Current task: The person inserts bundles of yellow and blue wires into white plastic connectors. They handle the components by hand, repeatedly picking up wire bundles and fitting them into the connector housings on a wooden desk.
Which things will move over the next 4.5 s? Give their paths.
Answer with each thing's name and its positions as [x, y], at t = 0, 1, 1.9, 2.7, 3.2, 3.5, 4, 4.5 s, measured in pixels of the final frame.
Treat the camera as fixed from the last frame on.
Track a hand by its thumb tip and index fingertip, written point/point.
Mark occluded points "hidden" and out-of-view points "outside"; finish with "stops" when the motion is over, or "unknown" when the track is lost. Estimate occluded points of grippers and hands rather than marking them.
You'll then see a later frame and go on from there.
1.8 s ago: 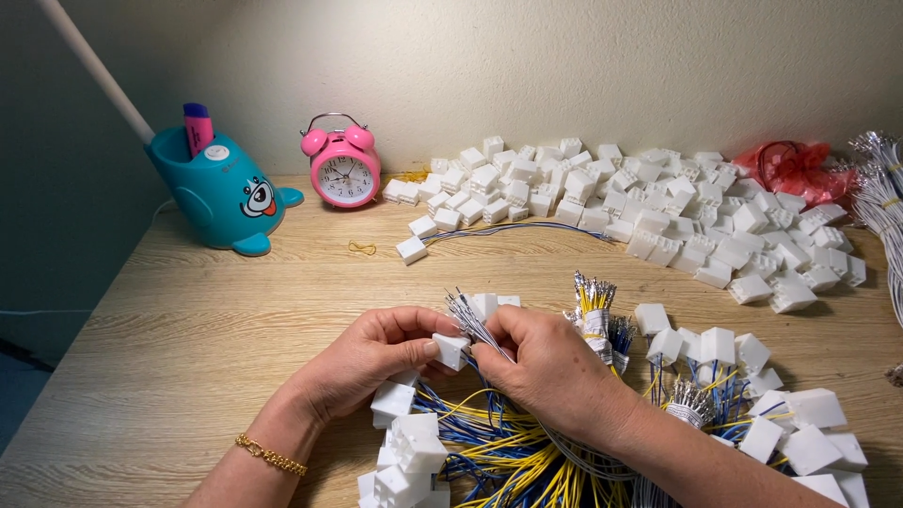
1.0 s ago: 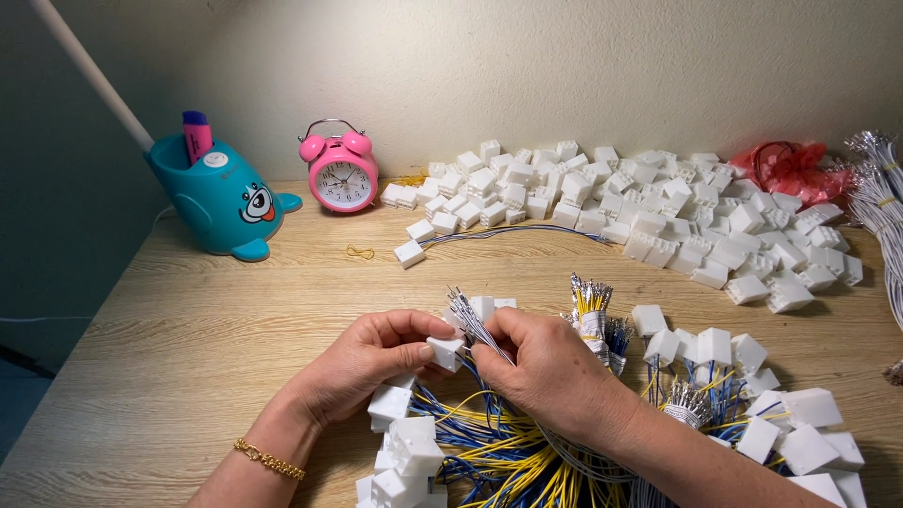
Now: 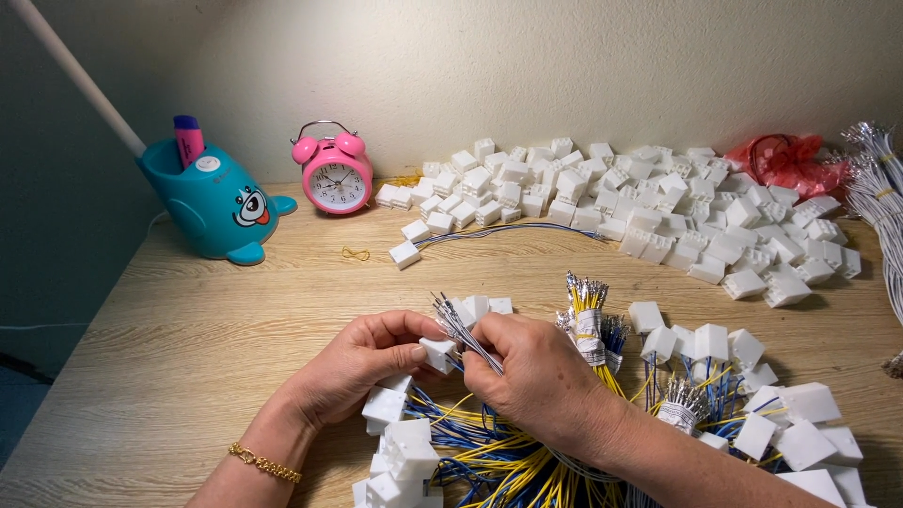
right hand: [470, 355]/[485, 366] [460, 353]/[487, 365] [462, 361]/[489, 373] [458, 361]/[487, 370] [482, 358]/[498, 367] stops

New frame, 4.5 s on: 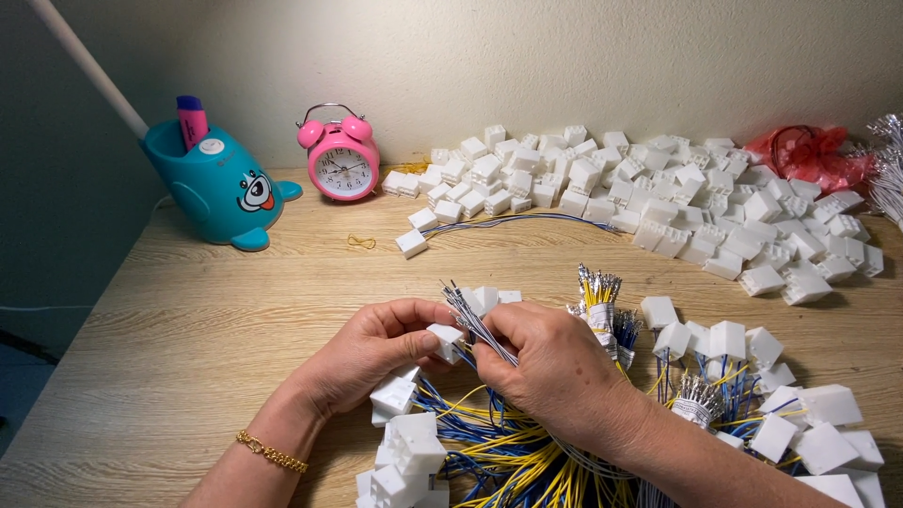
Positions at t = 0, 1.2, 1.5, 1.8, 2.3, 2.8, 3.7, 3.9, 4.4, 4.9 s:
right hand: [481, 344]/[513, 358] [474, 345]/[500, 355] [473, 344]/[505, 357] [473, 341]/[499, 353] [471, 344]/[506, 358] [485, 350]/[511, 357] [484, 335]/[504, 339] [484, 341]/[506, 344] stops

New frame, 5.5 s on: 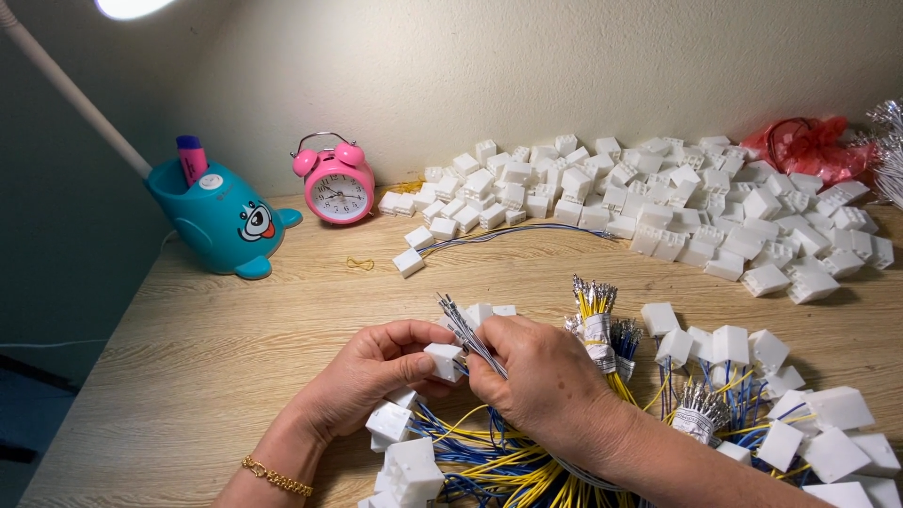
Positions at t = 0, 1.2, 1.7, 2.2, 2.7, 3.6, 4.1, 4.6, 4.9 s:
bundle of grey-white wires with metal tips: [470, 337] [475, 333] [473, 335] [474, 338] [476, 339] [474, 337] [502, 308] [470, 341] [490, 328]
left hand: [436, 363]/[451, 343] [434, 365]/[454, 342] [435, 366]/[452, 345] [434, 366]/[453, 345] [435, 367]/[452, 345] [438, 372]/[454, 351] [437, 367]/[455, 347] [438, 348]/[437, 328] [429, 364]/[436, 341]
right hand: [472, 360]/[500, 368] [476, 354]/[501, 365] [472, 355]/[495, 364] [469, 360]/[503, 367] [476, 361]/[500, 372] [471, 361]/[497, 373] [482, 327]/[482, 334] [453, 355]/[461, 381] [485, 342]/[481, 359]

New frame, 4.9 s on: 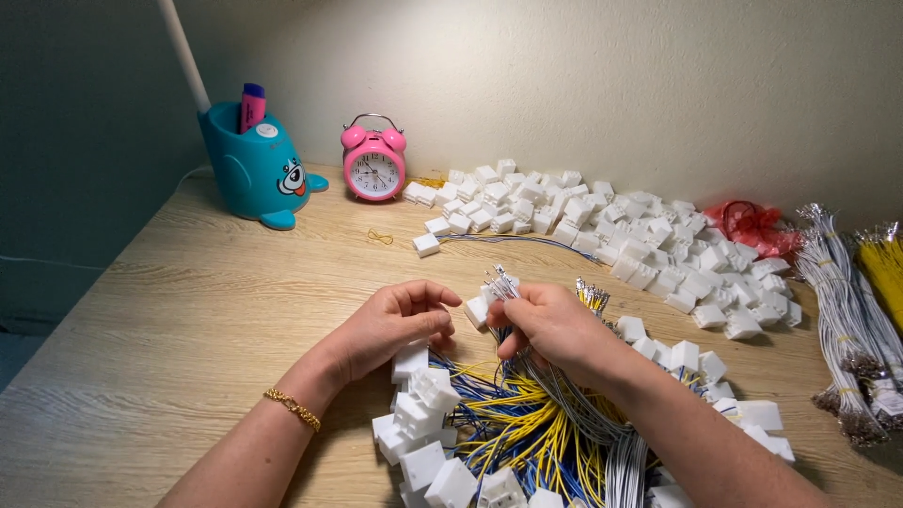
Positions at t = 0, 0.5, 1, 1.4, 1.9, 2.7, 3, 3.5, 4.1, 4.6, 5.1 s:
bundle of grey-white wires with metal tips: [511, 299] [535, 301] [479, 318] [483, 319] [480, 318] [481, 313] [482, 314] [490, 310] stops
white plastic connector: hidden hidden hidden hidden hidden [430, 347] [430, 348] [436, 327] [445, 329] [440, 323] [435, 324]
left hand: [452, 321]/[459, 305] [434, 356]/[455, 337] [459, 337]/[460, 317] [459, 335]/[459, 327] [452, 324]/[457, 319] [429, 330]/[442, 331] [428, 341]/[444, 332] [432, 320]/[443, 306] [441, 328]/[441, 310] [443, 330]/[440, 321] [437, 328]/[443, 302]
right hand: [506, 309]/[496, 325] [525, 298]/[511, 304] [462, 341]/[467, 343] [458, 341]/[472, 342] [462, 336]/[476, 342] [472, 325]/[474, 340] [473, 323]/[474, 340] [475, 318]/[478, 340] [482, 315]/[474, 333] [485, 306]/[474, 325] [481, 334]/[481, 345]

